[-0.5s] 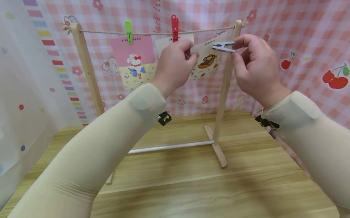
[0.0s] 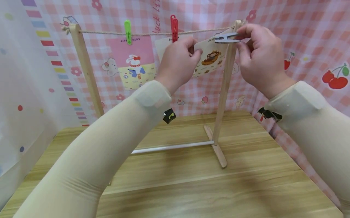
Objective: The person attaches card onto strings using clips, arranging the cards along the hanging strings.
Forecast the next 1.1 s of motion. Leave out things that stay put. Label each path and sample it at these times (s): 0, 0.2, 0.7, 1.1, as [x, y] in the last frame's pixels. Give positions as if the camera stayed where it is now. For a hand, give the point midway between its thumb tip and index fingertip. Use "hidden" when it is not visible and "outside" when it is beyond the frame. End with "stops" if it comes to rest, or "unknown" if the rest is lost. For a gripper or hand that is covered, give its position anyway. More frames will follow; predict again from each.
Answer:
gray clothespin: [226, 38] [228, 35] [227, 26] [224, 27]
right hand: [234, 39] [235, 35] [234, 25] [229, 25]

